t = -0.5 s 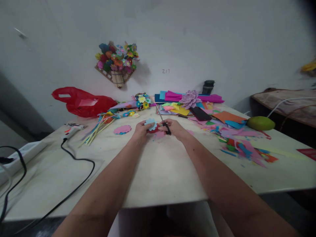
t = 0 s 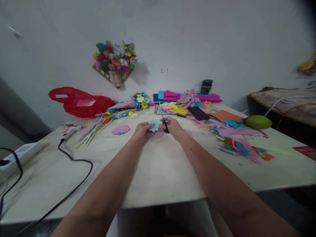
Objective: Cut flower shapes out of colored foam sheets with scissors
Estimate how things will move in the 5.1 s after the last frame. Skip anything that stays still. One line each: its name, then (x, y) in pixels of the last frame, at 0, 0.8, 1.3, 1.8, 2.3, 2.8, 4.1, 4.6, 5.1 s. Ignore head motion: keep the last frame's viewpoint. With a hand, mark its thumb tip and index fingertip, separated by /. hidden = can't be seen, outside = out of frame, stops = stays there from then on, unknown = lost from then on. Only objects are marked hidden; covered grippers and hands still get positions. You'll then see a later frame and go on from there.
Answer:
black-handled scissors: (163, 120) (165, 118) (169, 118) (166, 117) (165, 117) (172, 115) stops
light blue foam flower: (154, 125) (156, 123) (156, 124) (158, 128) (158, 129) (162, 122) (166, 122) (166, 122) (164, 121)
red foam flower: (151, 130) (151, 130) (151, 130) (151, 130) (151, 130) (151, 130) (153, 127) (152, 127) (155, 126)
left hand: (156, 124)/(155, 126) (155, 126)/(152, 126) (155, 125)/(150, 127) (156, 128)/(154, 129) (151, 121)/(152, 125) (147, 119)/(147, 122) (149, 126)/(148, 125) (147, 121)/(146, 123) (153, 119)/(151, 121)
right hand: (157, 126)/(161, 121) (158, 123)/(162, 119) (163, 116)/(165, 119) (160, 124)/(162, 118) (159, 124)/(163, 119) (165, 118)/(169, 114) (169, 119)/(173, 115) (169, 119)/(173, 115) (167, 116)/(171, 113)

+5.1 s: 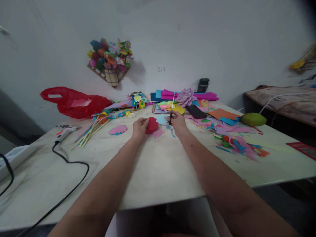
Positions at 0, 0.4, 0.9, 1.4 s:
black-handled scissors: (171, 113) (164, 116) (167, 114) (167, 117)
light blue foam flower: (161, 120) (157, 124) stops
left hand: (151, 119)/(149, 121) (155, 119)/(152, 123) (157, 123)/(154, 124) (158, 122)/(155, 124)
right hand: (164, 116)/(169, 112) (159, 122)/(162, 115) (160, 118)/(164, 114) (159, 121)/(163, 117)

